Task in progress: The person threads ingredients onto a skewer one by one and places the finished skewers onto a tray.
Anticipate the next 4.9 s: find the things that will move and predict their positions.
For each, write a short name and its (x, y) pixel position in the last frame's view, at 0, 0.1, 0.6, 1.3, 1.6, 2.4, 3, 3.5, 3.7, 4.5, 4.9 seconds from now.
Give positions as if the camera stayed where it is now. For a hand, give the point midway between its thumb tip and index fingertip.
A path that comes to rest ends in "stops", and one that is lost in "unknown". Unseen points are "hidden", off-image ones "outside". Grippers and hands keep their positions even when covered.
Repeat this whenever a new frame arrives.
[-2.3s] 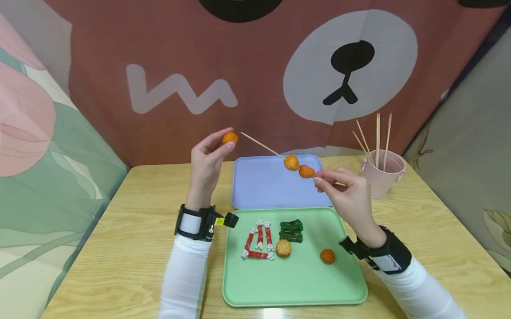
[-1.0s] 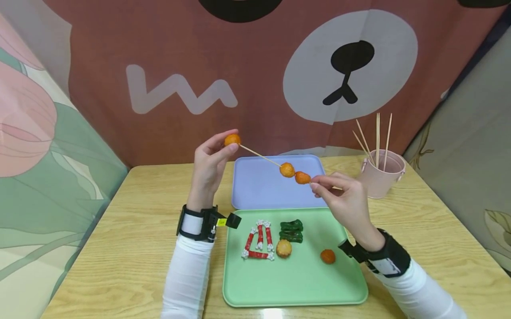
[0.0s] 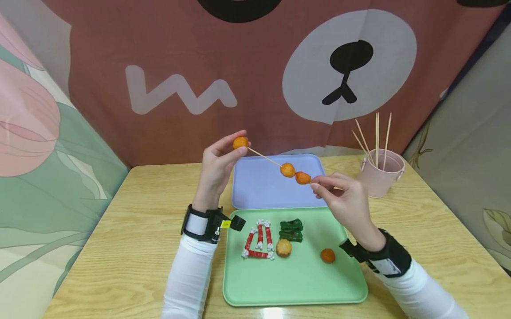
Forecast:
wooden skewer: (275, 162) (275, 162) (275, 162) (275, 160) (275, 159) (279, 162) (281, 161) (300, 152) (312, 148) (336, 152) (335, 151)
dark orange meatball: (303, 177) (301, 178) (299, 179) (298, 180) (299, 180) (299, 181) (300, 181) (319, 171) (331, 169) (353, 171) (351, 171)
orange meatball: (287, 169) (286, 169) (285, 169) (284, 168) (285, 168) (285, 168) (287, 169) (308, 159) (319, 157) (343, 159) (341, 158)
orange meatball: (240, 143) (242, 142) (246, 142) (262, 149) (263, 149) (274, 157) (276, 157) (296, 147) (308, 144) (332, 147) (330, 147)
left hand: (247, 140) (247, 140) (247, 143) (262, 152) (264, 153) (276, 160) (278, 159) (306, 186) (317, 209) (324, 260) (331, 260)
right hand: (314, 186) (313, 186) (310, 189) (308, 189) (310, 189) (308, 191) (308, 192) (329, 181) (340, 179) (362, 181) (361, 180)

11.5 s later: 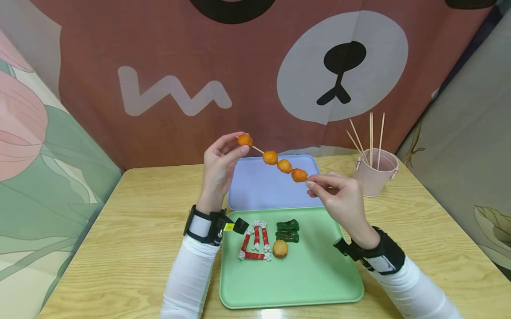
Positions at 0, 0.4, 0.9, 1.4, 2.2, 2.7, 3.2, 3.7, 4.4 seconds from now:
wooden skewer: (272, 159) (272, 160) (272, 161) (276, 166) (304, 171) (304, 175) (302, 177) stops
dark orange meatball: (299, 175) (297, 176) (296, 179) (292, 189) (311, 184) (311, 185) (307, 188) stops
orange meatball: (284, 166) (282, 167) (282, 168) (282, 175) (306, 175) (306, 178) (304, 180) stops
orange meatball: (270, 158) (269, 157) (269, 159) (272, 162) (301, 168) (302, 172) stops
orange meatball: (245, 141) (256, 147) (257, 148) (264, 149) (297, 160) (298, 167) stops
left hand: (246, 140) (257, 147) (260, 148) (265, 149) (213, 160) (193, 171) (186, 177) (181, 181) (195, 176)
right hand: (310, 184) (308, 185) (306, 189) (299, 201) (318, 193) (318, 194) (313, 196) (310, 201) (322, 160)

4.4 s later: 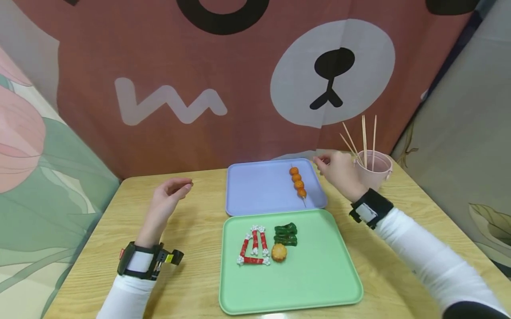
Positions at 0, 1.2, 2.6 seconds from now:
left hand: (192, 182) (240, 183) (251, 145)
right hand: (316, 163) (346, 140) (357, 113)

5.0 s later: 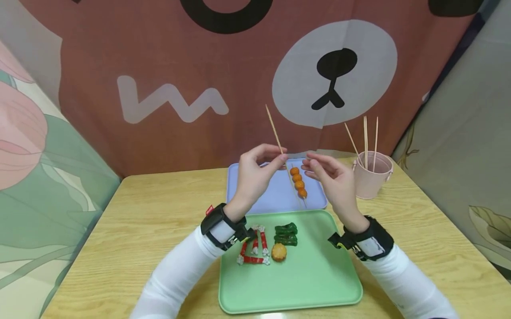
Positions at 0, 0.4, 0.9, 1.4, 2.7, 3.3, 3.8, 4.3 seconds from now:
wooden skewer: (283, 155) (275, 163) (272, 169) (279, 171) (303, 174) (303, 168) (297, 159) (291, 160)
golden fried scallop cake: (279, 253) (279, 253) (279, 253) (279, 253) (279, 251) (279, 247) (264, 206) (246, 179)
left hand: (289, 155) (275, 157) (274, 165) (284, 180) (283, 255) (283, 250) (266, 206) (247, 177)
right hand: (314, 160) (308, 181) (307, 197) (316, 194) (341, 193) (340, 190) (334, 183) (331, 181)

